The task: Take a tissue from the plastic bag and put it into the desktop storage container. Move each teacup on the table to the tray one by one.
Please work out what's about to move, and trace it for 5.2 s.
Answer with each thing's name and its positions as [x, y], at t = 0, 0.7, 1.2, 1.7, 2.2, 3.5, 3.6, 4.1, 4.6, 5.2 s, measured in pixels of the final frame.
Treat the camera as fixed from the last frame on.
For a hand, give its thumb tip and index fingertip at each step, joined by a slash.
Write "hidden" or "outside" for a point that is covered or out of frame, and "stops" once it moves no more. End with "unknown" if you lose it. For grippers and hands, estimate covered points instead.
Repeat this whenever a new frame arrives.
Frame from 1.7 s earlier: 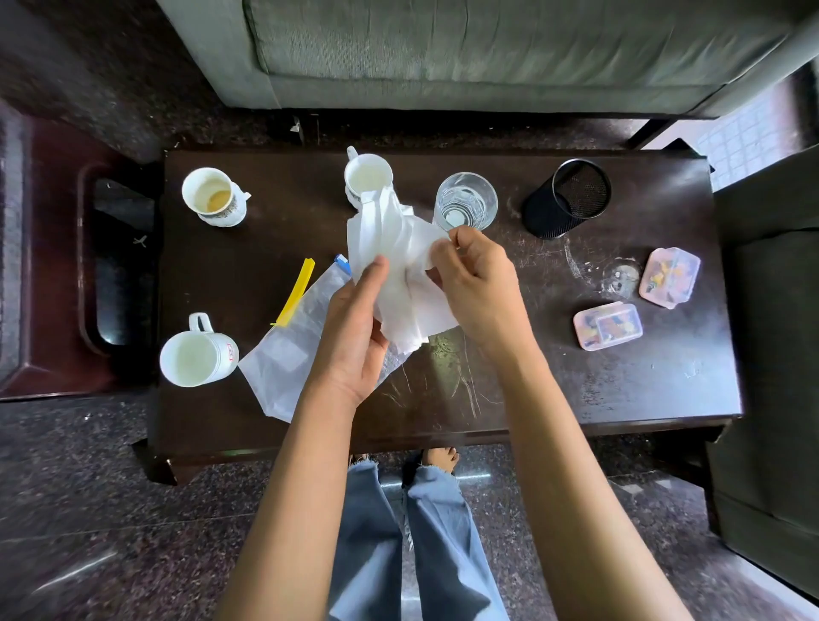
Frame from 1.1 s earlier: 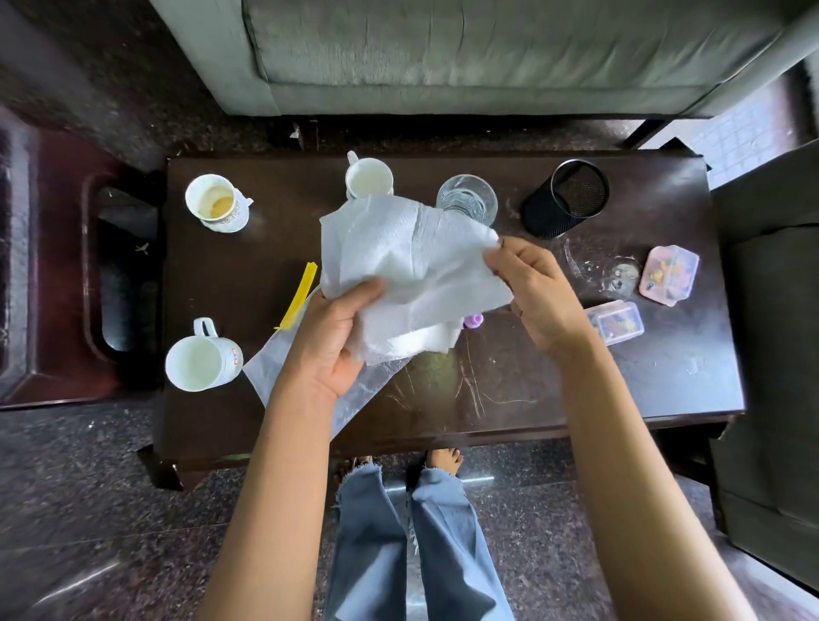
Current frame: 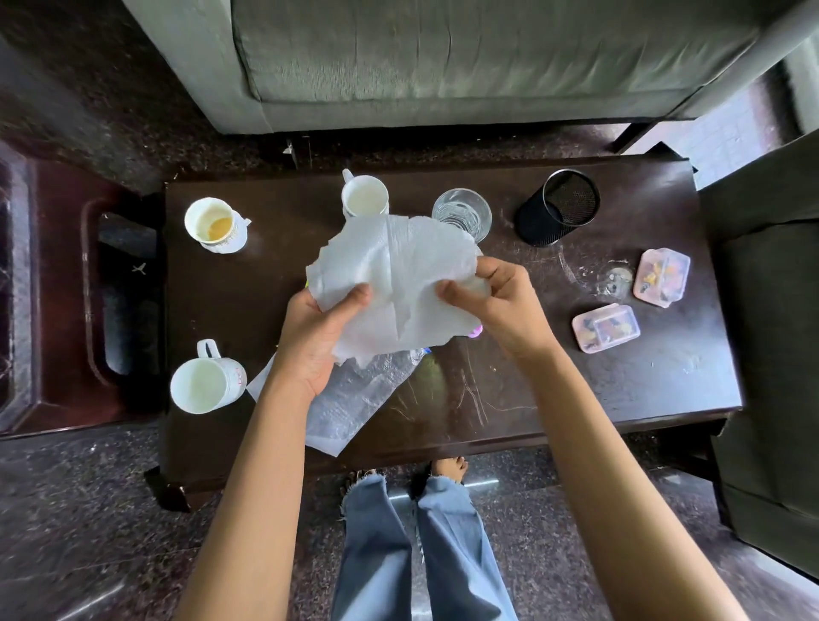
white paper tissues: [394, 284] [437, 271] [529, 210] [603, 139] [583, 163] [582, 183] stops
left hand: [376, 290]/[367, 272] [422, 266]/[419, 242] [517, 217]/[510, 186] [582, 145]/[578, 150] [571, 177]/[556, 182] [563, 188]/[537, 189] [543, 197]/[524, 203] [419, 299]/[411, 295] [321, 384]/[310, 366] [305, 304]/[290, 287]
right hand: [441, 286]/[440, 281] [476, 262]/[473, 249] [562, 240]/[552, 212] [625, 169]/[639, 157] [586, 191]/[603, 190] [603, 201]/[627, 183] [615, 213]/[639, 192] [488, 318]/[490, 298] [377, 380]/[370, 345] [354, 259]/[367, 225]

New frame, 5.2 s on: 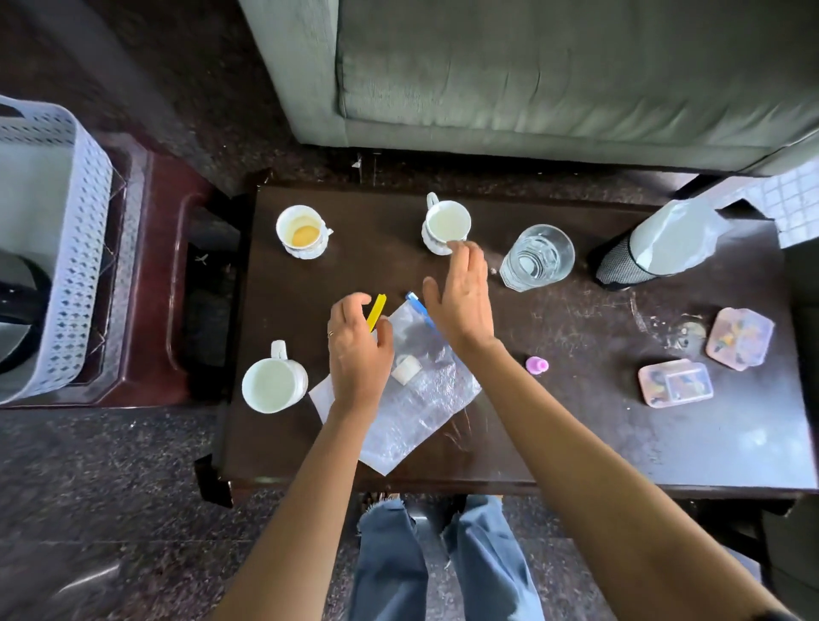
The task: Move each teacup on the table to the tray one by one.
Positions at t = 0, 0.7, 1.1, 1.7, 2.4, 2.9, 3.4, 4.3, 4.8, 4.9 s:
white patterned teacup: [447, 225] [441, 223] [368, 166] [5, 112] outside stops
white teacup with tea residue: [302, 232] [302, 232] [302, 232] [302, 232] [302, 232] [302, 232] [304, 233] outside outside outside
left hand: [381, 320]/[369, 301] [384, 284]/[374, 267] [309, 245]/[290, 231] [86, 266]/[71, 258] [101, 261]/[89, 253] [119, 257]/[115, 251] [223, 273]/[222, 268] [70, 212]/[61, 204] stops
right hand: [433, 282]/[450, 250] [425, 233]/[459, 204] [344, 179]/[380, 137] outside outside outside [287, 262]/[301, 192] outside outside outside

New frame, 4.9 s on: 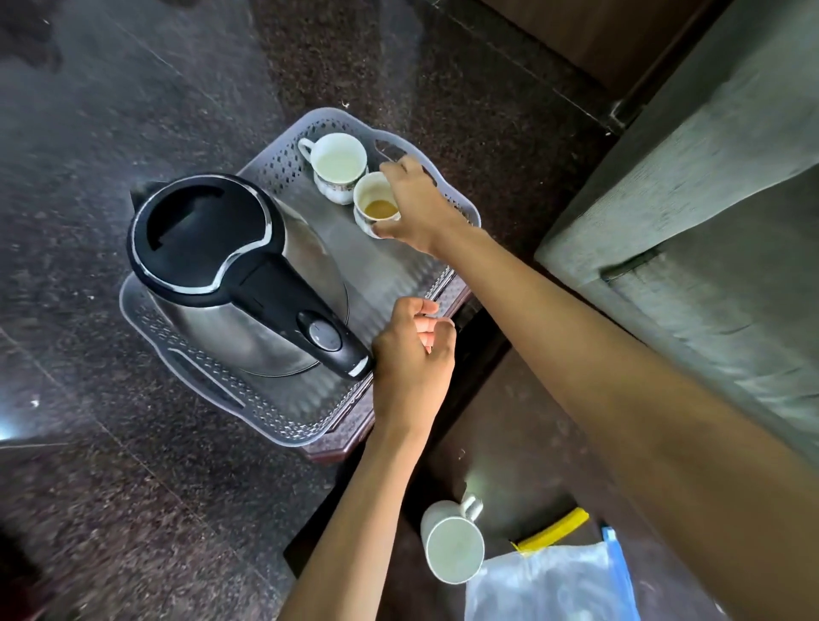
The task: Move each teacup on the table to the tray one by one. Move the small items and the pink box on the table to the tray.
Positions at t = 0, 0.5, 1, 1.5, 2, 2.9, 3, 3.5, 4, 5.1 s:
white mug: [452, 543] [452, 543] [452, 543] [458, 529] [485, 316] [417, 240] [417, 240] [422, 233] stops
yellow sealing clip: [553, 530] [553, 530] [553, 530] [553, 530] [553, 530] [553, 530] [553, 530] [553, 530] [553, 530] [537, 497]
left hand: [439, 319]/[435, 307] [437, 361]/[429, 349] [415, 495]/[403, 479] [411, 531]/[399, 512] [425, 433]/[417, 419] [434, 363]/[429, 354] [435, 363]/[430, 354] [497, 420]/[490, 407] [641, 618]/[633, 600] [541, 560]/[536, 543]
right hand: [371, 228]/[381, 176] [454, 240]/[468, 204] [437, 613]/[446, 505] [453, 561]/[464, 490] [474, 353]/[513, 274] [407, 262]/[429, 204] [407, 262]/[430, 199] [524, 342]/[548, 303] outside/[686, 594] [592, 515]/[575, 502]

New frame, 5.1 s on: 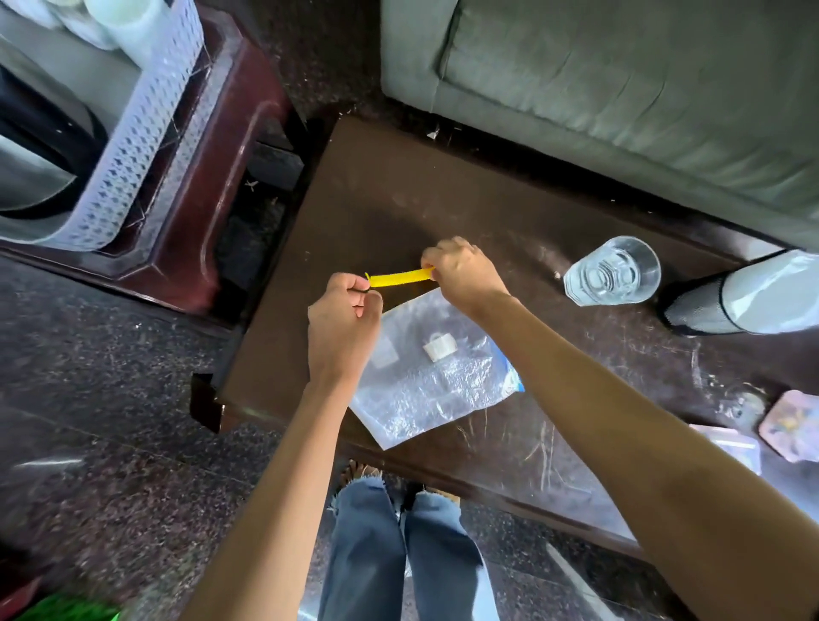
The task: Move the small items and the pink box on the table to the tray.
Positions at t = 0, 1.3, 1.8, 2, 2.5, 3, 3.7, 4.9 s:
yellow sealing clip: [402, 278] [119, 85] stops
small purple bottle: [576, 387] [576, 387] [576, 387] [576, 387] [576, 387] [567, 352] [158, 11] hidden
left hand: [368, 289]/[366, 282] [210, 221]/[209, 217] [347, 272]/[347, 266] [449, 334]/[448, 328] [593, 416]/[588, 378] [573, 352]/[567, 349] outside [138, 26]/[97, 2]
right hand: [444, 265]/[429, 262] [124, 55]/[111, 34] [359, 167]/[366, 148] [483, 262]/[488, 242] [641, 443]/[641, 428] [616, 423]/[617, 408] [364, 239]/[360, 222] [378, 239]/[375, 225]

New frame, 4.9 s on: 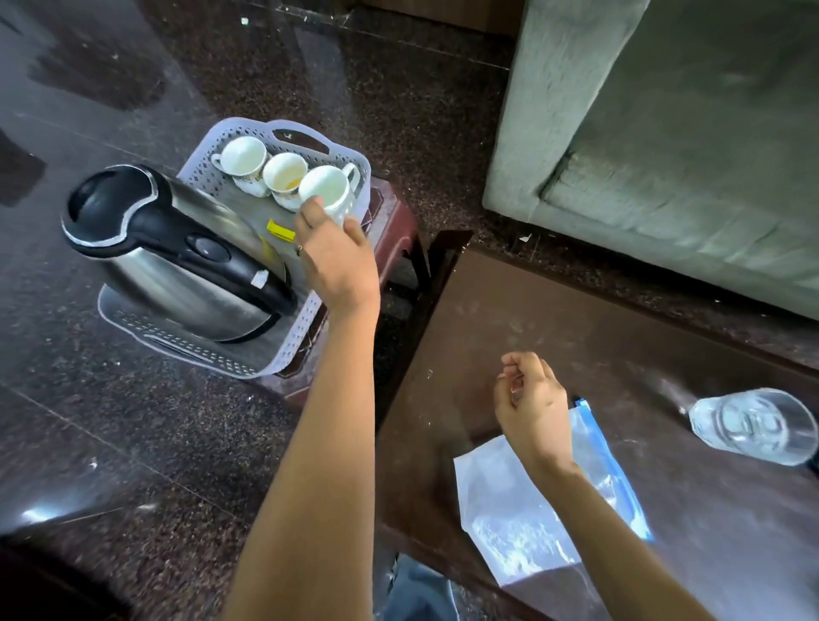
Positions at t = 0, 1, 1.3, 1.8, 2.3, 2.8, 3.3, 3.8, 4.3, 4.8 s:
small pink-lidded box: outside outside outside outside outside outside outside [754, 523] [478, 333] [423, 282]
small pink-lidded box: outside outside outside outside outside outside outside [793, 563] [526, 351] [487, 319]
left hand: [343, 220]/[317, 204] outside outside outside outside outside outside [726, 522]/[711, 518] [463, 348]/[451, 344] [413, 300]/[403, 298]
right hand: [508, 375]/[504, 362] outside outside outside outside outside outside [769, 580]/outside [511, 372]/[545, 334] [480, 332]/[510, 277]

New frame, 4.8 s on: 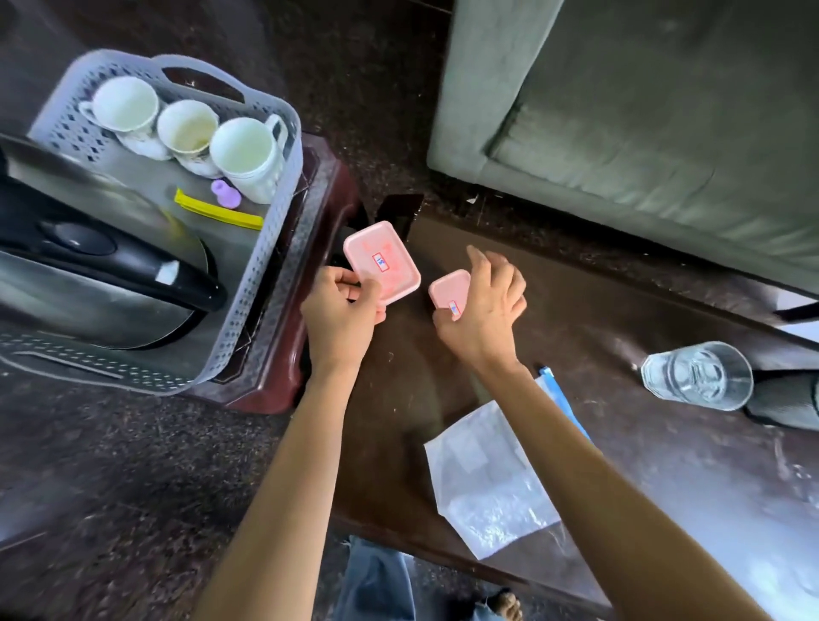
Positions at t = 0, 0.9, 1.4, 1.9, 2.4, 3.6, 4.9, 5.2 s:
small pink-lidded box: [381, 261] [219, 134] [101, 152] [93, 152] [110, 162] [110, 162] hidden hidden
small pink-lidded box: [452, 296] [447, 310] [447, 310] [447, 310] [447, 310] [84, 92] [92, 144] [92, 144]
left hand: [370, 282]/[359, 280] [286, 271]/[299, 268] [297, 299]/[302, 297] [296, 299]/[303, 294] [321, 276]/[331, 274] [307, 270]/[313, 263] [327, 257]/[334, 255] [387, 291]/[395, 291]
right hand: [445, 311]/[474, 248] [229, 184]/[235, 109] [157, 179]/[121, 136] [151, 171]/[156, 173] [362, 171]/[367, 148] [117, 145]/[99, 61] [271, 158]/[262, 119] [401, 232]/[403, 204]

